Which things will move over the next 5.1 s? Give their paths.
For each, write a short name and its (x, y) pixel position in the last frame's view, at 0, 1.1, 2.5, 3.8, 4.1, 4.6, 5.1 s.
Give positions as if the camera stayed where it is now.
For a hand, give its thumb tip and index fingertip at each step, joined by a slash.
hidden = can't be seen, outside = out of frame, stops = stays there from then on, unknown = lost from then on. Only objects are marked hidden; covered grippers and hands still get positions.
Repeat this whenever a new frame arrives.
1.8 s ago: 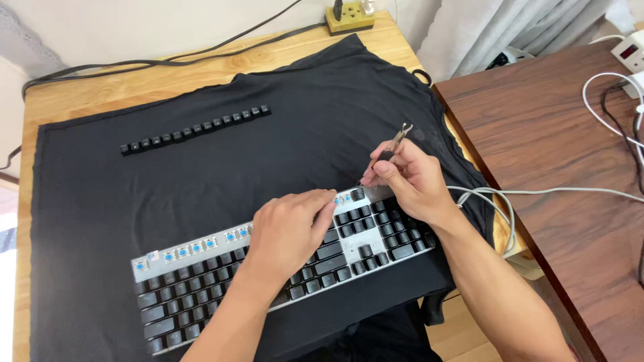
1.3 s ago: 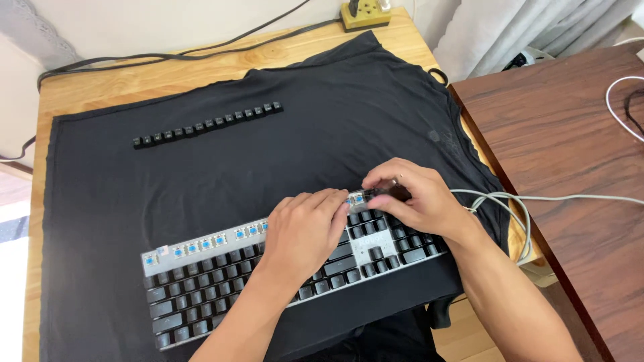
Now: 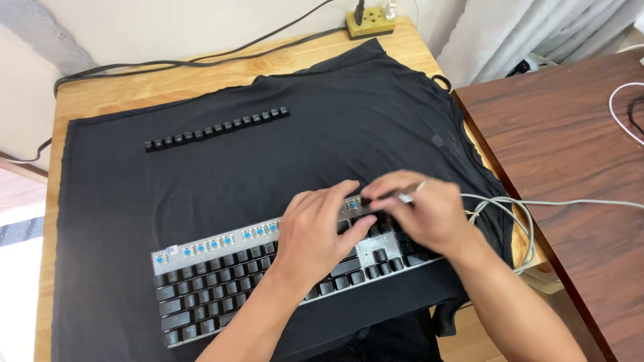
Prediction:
small metal prying tool: (396, 197) (372, 206) (302, 100) (422, 99) (499, 145) (458, 193) (451, 192)
black keycap: (366, 201) (352, 198) hidden (304, 107) stops
left hand: (367, 217)/(354, 186) (347, 206)/(347, 201) (369, 225)/(361, 203) (374, 224)/(373, 197) (440, 213)/(435, 182) (426, 216)/(421, 195) (426, 218)/(418, 195)
right hand: (369, 201)/(372, 200) (363, 212)/(359, 204) (306, 108)/(300, 99) (420, 134)/(407, 114) (476, 160)/(479, 140) (431, 194)/(432, 187) (436, 192)/(433, 190)

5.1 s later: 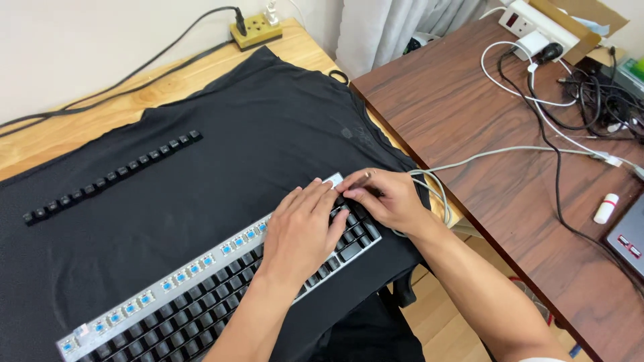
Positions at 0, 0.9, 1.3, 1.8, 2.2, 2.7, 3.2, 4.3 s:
small metal prying tool: (358, 182) (364, 197) (360, 195) (370, 184) (365, 192) (365, 193) (343, 155) (268, 151)
black keycap: hidden (339, 200) (331, 200) (336, 194) (330, 191) (328, 184) (294, 182) (267, 162)
left hand: (345, 213)/(333, 192) (344, 209)/(334, 190) (341, 201)/(336, 191) (337, 202)/(328, 181) (331, 200)/(326, 183) (322, 193)/(318, 187) (331, 203)/(330, 192) (326, 209)/(332, 210)
right hand: (346, 185)/(342, 184) (337, 196)/(341, 195) (330, 194)/(336, 190) (341, 183)/(347, 183) (359, 191)/(372, 208) (332, 195)/(330, 177) (311, 157)/(308, 155) (266, 165)/(266, 159)

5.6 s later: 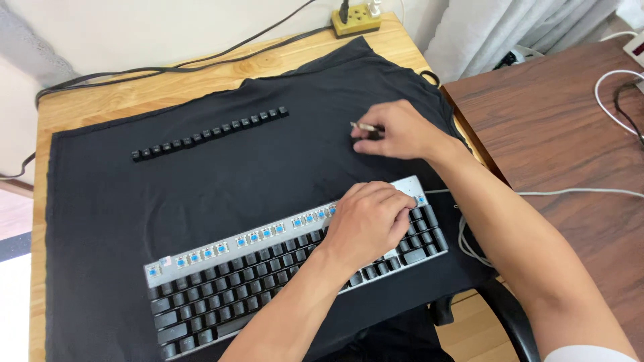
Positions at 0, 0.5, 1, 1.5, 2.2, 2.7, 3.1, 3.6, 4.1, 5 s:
small metal prying tool: (366, 128) (299, 96) (351, 90) (366, 111) (348, 111) (398, 93) (463, 137) (442, 182) (437, 201) (450, 203)
black keycap: (356, 139) (296, 108) (341, 100) (356, 115) (341, 115) (346, 114) stops
left hand: (404, 209)/(408, 210) (401, 210)/(409, 207) (403, 211)/(406, 192) (408, 212)/(409, 199) (407, 214)/(408, 199) (408, 213)/(415, 201) (406, 203)/(404, 198) stops
right hand: (356, 150)/(360, 136) (300, 111)/(300, 106) (345, 107)/(343, 97) (360, 121)/(357, 110) (346, 120)/(343, 109) (411, 112)/(386, 94) (440, 159)/(437, 150) (417, 194)/(417, 188) (412, 203)/(414, 201) (424, 199)/(422, 204)

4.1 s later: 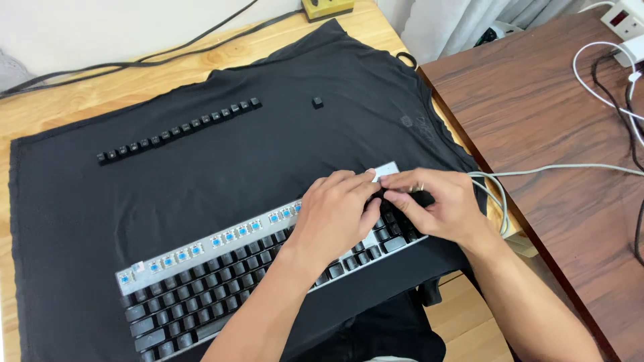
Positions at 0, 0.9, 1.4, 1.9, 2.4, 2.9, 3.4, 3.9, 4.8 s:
small metal prying tool: (411, 188) (424, 189) (424, 182) (441, 178) (423, 194) (414, 147) (307, 99) (308, 99) (415, 132)
black keycap: (386, 191) (386, 191) (384, 190) (387, 187) (381, 175) (377, 140) (304, 106) stops
left hand: (376, 201)/(377, 187) (378, 201)/(378, 188) (387, 197)/(382, 185) (386, 197)/(383, 173) (377, 184)/(377, 166) (383, 195)/(369, 152) (379, 198)/(378, 167) (374, 199)/(375, 171) (363, 210)/(371, 199)
right hand: (386, 191)/(388, 189) (399, 186)/(397, 192) (394, 184)/(397, 185) (399, 178)/(404, 177) (390, 185)/(388, 171) (381, 142)/(383, 133) (310, 110)/(305, 102) (310, 108)/(311, 100) (395, 148)/(396, 134)

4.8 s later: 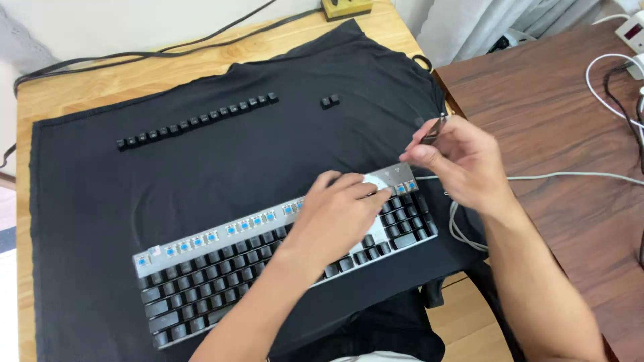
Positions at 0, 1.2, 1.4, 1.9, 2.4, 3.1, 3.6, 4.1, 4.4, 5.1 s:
small metal prying tool: (433, 132) (409, 187) (411, 193) (447, 200) (418, 201) (419, 195) (440, 180) (443, 219) (414, 214) (402, 200)
black keycap: (394, 202) hidden hidden (405, 190) (386, 194) (380, 194) (382, 193) (374, 194) (363, 185) (357, 183)
left hand: (376, 206)/(385, 196) (371, 211)/(375, 190) (372, 211)/(372, 190) (375, 210)/(377, 185) (380, 204)/(380, 194) (379, 199)/(377, 190) (382, 201)/(376, 187) (371, 199)/(374, 181) (361, 193)/(367, 171) (361, 190)/(353, 173)
right hand: (413, 147)/(414, 133) (393, 187)/(391, 183) (394, 186)/(392, 186) (407, 192)/(418, 192) (384, 190)/(390, 190) (383, 190)/(388, 190) (397, 185)/(404, 180) (394, 188)/(406, 202) (395, 188)/(383, 190) (367, 185)/(363, 178)

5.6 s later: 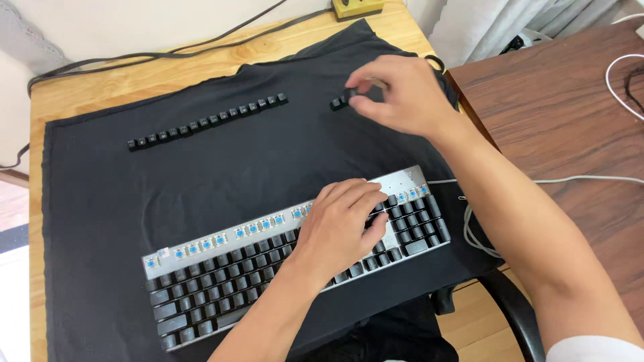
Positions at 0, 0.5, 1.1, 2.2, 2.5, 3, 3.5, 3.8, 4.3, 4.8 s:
small metal prying tool: (374, 83) (333, 96) (375, 83) (399, 191) (408, 192) (419, 192) (434, 195) (424, 191) (415, 213) (398, 136)
black keycap: (349, 94) (326, 104) stops
black keycap: (391, 200) (391, 200) (391, 200) (391, 200) (391, 200) (382, 201) (387, 203) (385, 200) (377, 196) (374, 134)
left hand: (383, 214)/(383, 198) (380, 215)/(383, 198) (381, 221)/(381, 196) (380, 225)/(376, 194) (381, 226)/(377, 195) (392, 210)/(382, 191) (390, 208)/(388, 194) (385, 211)/(380, 183) (371, 202)/(369, 182) (382, 218)/(384, 188)
right hand: (357, 100)/(351, 87) (333, 108)/(324, 102) (382, 104)/(365, 85) (385, 194)/(393, 196) (391, 193)/(393, 197) (393, 193)/(395, 196) (395, 194)/(400, 197) (394, 189)/(402, 190) (382, 202)/(377, 189) (377, 140)/(374, 129)

